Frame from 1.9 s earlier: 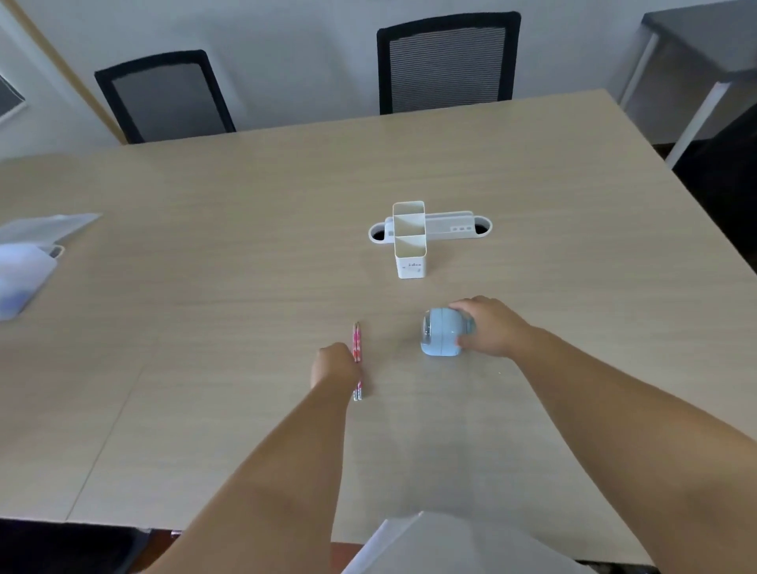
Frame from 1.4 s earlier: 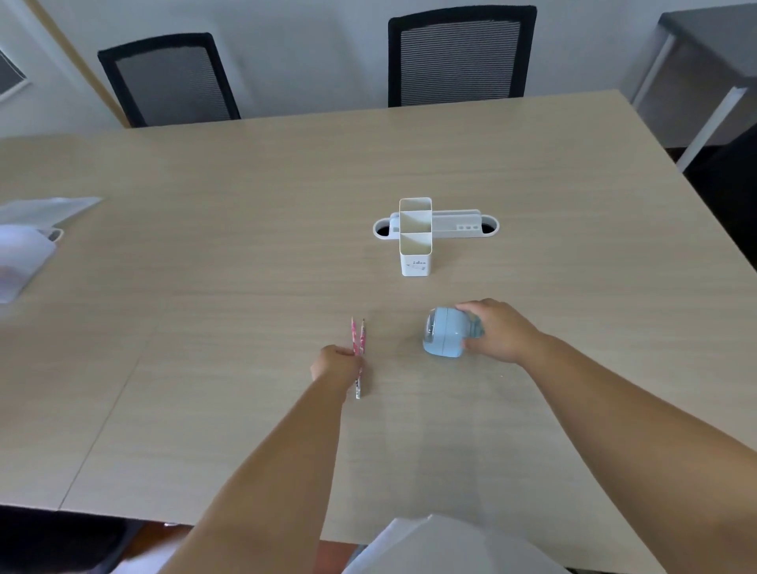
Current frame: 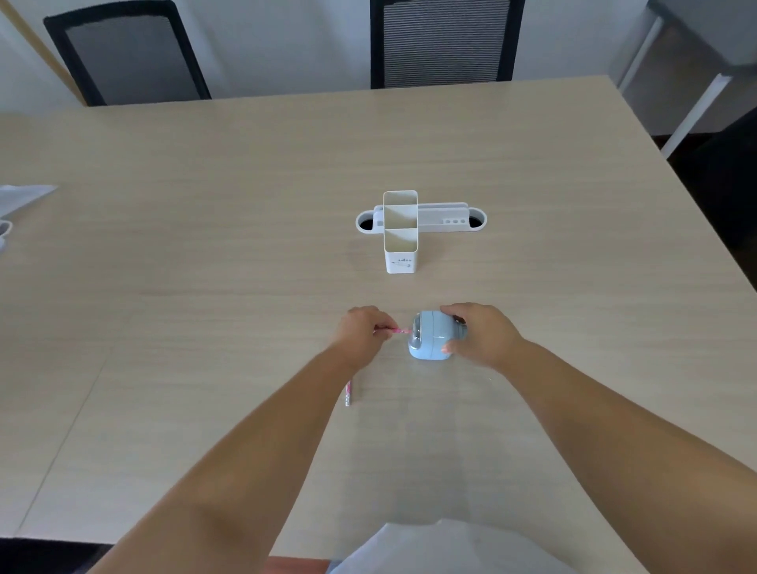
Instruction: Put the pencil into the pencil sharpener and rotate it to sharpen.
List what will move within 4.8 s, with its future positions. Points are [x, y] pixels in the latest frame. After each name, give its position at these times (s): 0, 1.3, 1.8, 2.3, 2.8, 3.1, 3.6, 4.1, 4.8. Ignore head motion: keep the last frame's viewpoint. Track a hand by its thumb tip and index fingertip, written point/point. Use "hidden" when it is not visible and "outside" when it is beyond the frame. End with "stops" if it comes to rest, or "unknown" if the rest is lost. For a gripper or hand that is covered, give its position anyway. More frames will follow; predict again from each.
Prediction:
light blue pencil sharpener: [432, 335] [449, 338] stops
pink patterned pencil: [392, 330] [376, 331] stops
left hand: [387, 331]/[397, 329] [436, 360]/[434, 314] [431, 361]/[433, 318] [434, 357]/[435, 314] stops
right hand: [446, 347]/[440, 309] [470, 357]/[472, 362] [468, 340]/[466, 338] [469, 355]/[473, 366] [473, 356]/[479, 366] [468, 312]/[472, 320] [473, 310]/[478, 321] [479, 356]/[488, 371] [472, 331]/[476, 342]

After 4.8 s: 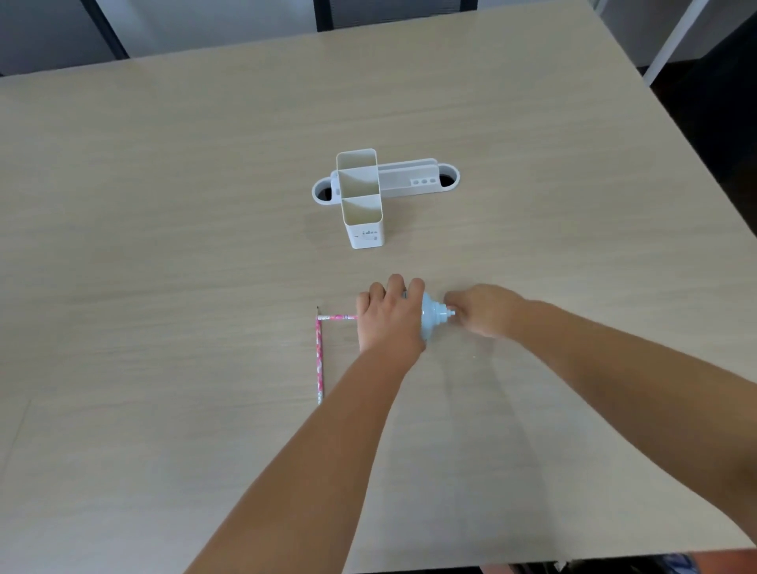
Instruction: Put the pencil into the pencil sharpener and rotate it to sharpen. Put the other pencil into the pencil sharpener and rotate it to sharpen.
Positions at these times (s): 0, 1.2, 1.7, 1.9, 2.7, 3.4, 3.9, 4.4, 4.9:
light blue pencil sharpener: [429, 315] [434, 317] [434, 319] [433, 317] [433, 317] [434, 318] [407, 326] stops
pink patterned pencil: [344, 317] [344, 317] [344, 317] [344, 317] [344, 317] [344, 317] [370, 314] [362, 315] [287, 319]
left hand: [413, 340]/[412, 294] [415, 343]/[415, 296] [412, 341]/[415, 295] [416, 340]/[415, 292] [415, 340]/[416, 293] [419, 343]/[420, 289] [360, 312]/[371, 300] [350, 305]/[359, 305] [276, 317]/[284, 314]
right hand: [451, 307]/[456, 318] [451, 305]/[461, 316] [466, 347]/[477, 358] [461, 283]/[468, 300] [464, 339]/[477, 356] [459, 337]/[463, 329] [407, 327]/[393, 297] stops

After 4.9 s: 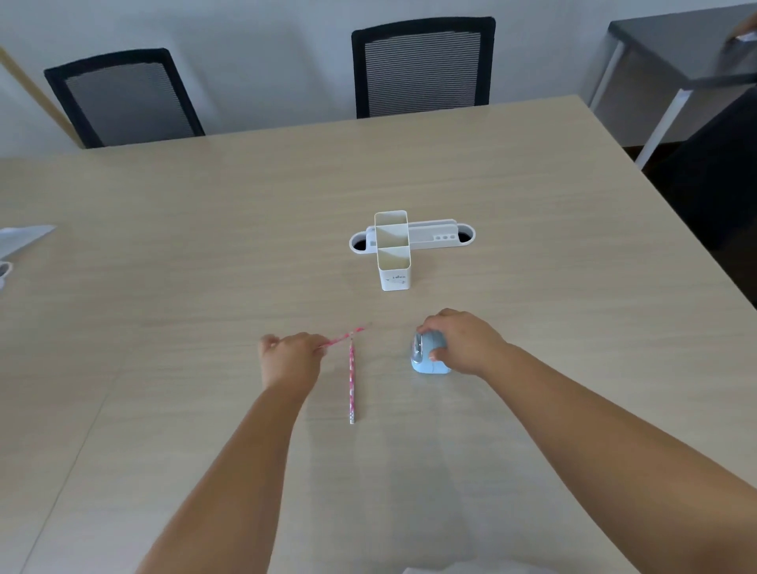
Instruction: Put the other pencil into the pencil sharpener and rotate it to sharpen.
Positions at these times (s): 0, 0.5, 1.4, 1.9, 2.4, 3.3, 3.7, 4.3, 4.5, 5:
light blue pencil sharpener: [429, 353] [428, 354] [428, 354] [428, 354] [428, 355] [435, 354] [447, 353] [446, 352] stops
pink patterned pencil: [331, 342] [328, 380] [328, 371] stops
pink patterned pencil: [351, 380] [351, 380] [352, 377] [354, 363] [380, 349] stops
left hand: [320, 342]/[326, 341] [334, 393]/[330, 388] [365, 396]/[362, 384] [337, 364]/[351, 355] [368, 348]/[383, 345] [399, 369]/[399, 322] [452, 383]/[443, 326] [444, 378]/[434, 331] [445, 375]/[435, 332] [446, 371]/[431, 328]
right hand: [433, 353]/[418, 330] [432, 353]/[418, 329] [431, 354]/[419, 331] [433, 357]/[423, 325] [433, 356]/[423, 326] [441, 344]/[439, 306] [476, 371]/[477, 374] [483, 355]/[481, 357] [476, 322]/[475, 324] [478, 350]/[480, 356]

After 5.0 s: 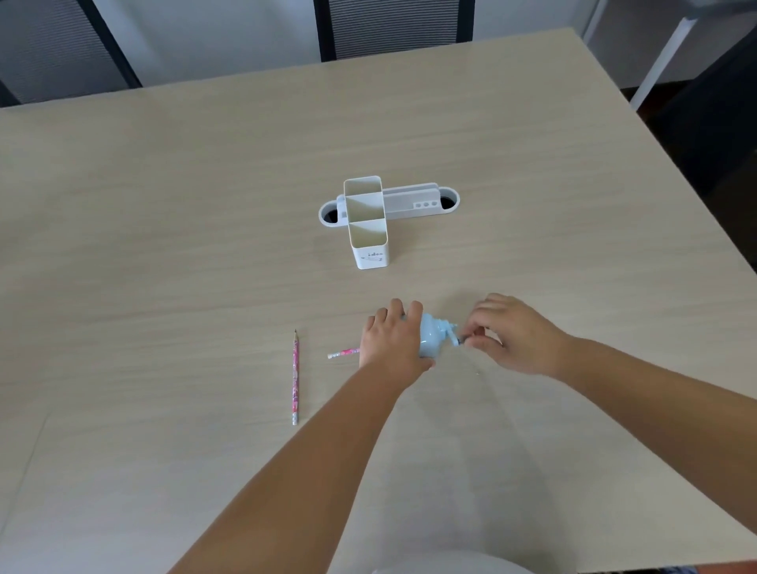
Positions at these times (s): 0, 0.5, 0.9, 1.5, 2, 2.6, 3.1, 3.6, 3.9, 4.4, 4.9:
light blue pencil sharpener: [428, 335] [430, 336] [430, 335] [431, 337] [430, 337] [429, 336] [428, 336] [417, 342] [407, 346] stops
pink patterned pencil: [349, 353] [349, 353] [349, 353] [349, 353] [349, 353] [349, 353] [349, 353] [366, 349] [373, 347] [281, 361] [294, 371]
left hand: [432, 359]/[414, 313] [433, 360]/[415, 314] [432, 361]/[417, 315] [431, 362]/[417, 314] [430, 362]/[416, 313] [430, 361]/[416, 314] [429, 361]/[417, 314] [381, 331]/[365, 305] [367, 336]/[366, 337] [277, 383]/[281, 381] [308, 396]/[305, 403]
right hand: [466, 340]/[468, 345] [460, 348]/[461, 352] [459, 310]/[455, 314] [464, 360]/[471, 368] [467, 367]/[469, 373] [470, 362]/[471, 366] [458, 354]/[458, 355] [437, 335]/[415, 303] [405, 353]/[389, 322] [398, 352]/[384, 324] [396, 352]/[382, 321]

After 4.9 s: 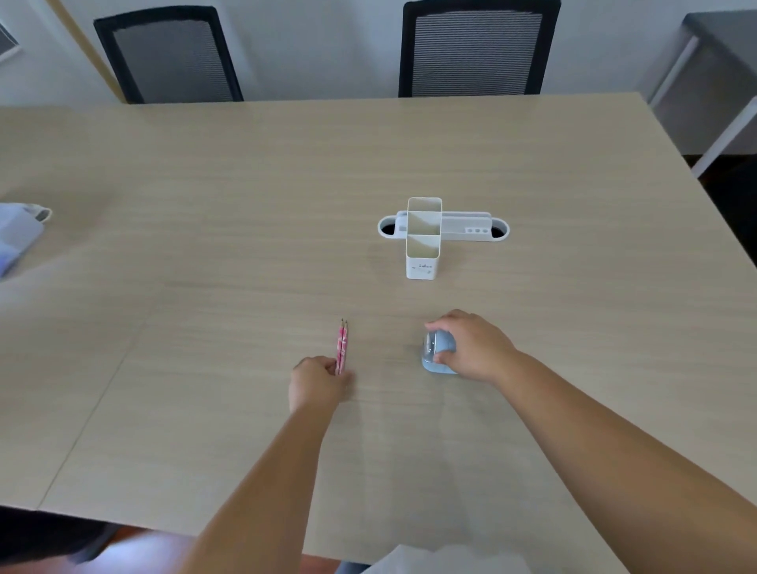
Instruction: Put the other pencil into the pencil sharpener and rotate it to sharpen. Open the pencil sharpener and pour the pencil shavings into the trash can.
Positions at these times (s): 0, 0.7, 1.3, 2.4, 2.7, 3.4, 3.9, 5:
light blue pencil sharpener: [439, 352] [444, 349] [458, 348] [457, 347] [447, 345] stops
light blue shavings drawer: hidden hidden hidden [502, 373] [533, 391] outside outside outside
left hand: [348, 378]/[344, 384] [352, 350]/[348, 349] [457, 355]/[461, 325] [458, 354]/[462, 325] [508, 412]/[511, 353] [698, 568]/[737, 532] outside outside
right hand: [435, 352]/[426, 323] [431, 363]/[428, 315] [462, 386]/[473, 360] [511, 399]/[518, 361] [544, 429]/[544, 379] outside outside outside

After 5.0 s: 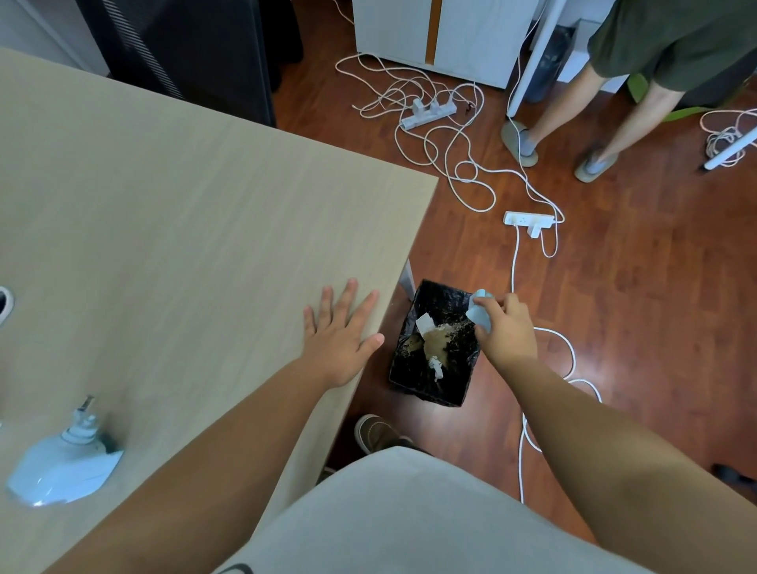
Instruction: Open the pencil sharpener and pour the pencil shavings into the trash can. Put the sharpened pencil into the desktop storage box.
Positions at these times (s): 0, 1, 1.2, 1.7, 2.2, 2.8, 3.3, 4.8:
light blue pencil sharpener: [64, 466] [64, 466] [64, 466] [64, 466] [64, 466] [76, 454] [79, 456] [69, 461]
light blue shavings drawer: [479, 309] [468, 305] [469, 303] [479, 304] [398, 268] [155, 394] [102, 433] hidden
left hand: [379, 332]/[374, 291] [381, 332]/[374, 291] [380, 332]/[373, 291] [379, 336]/[373, 291] [260, 340]/[256, 316] [78, 477]/[45, 442] [67, 480]/[45, 443] outside
right hand: [482, 331]/[478, 304] [486, 331]/[467, 309] [485, 327]/[466, 307] [482, 315]/[483, 289] [415, 276]/[415, 253] [162, 381]/[168, 367] [115, 415]/[97, 425] outside

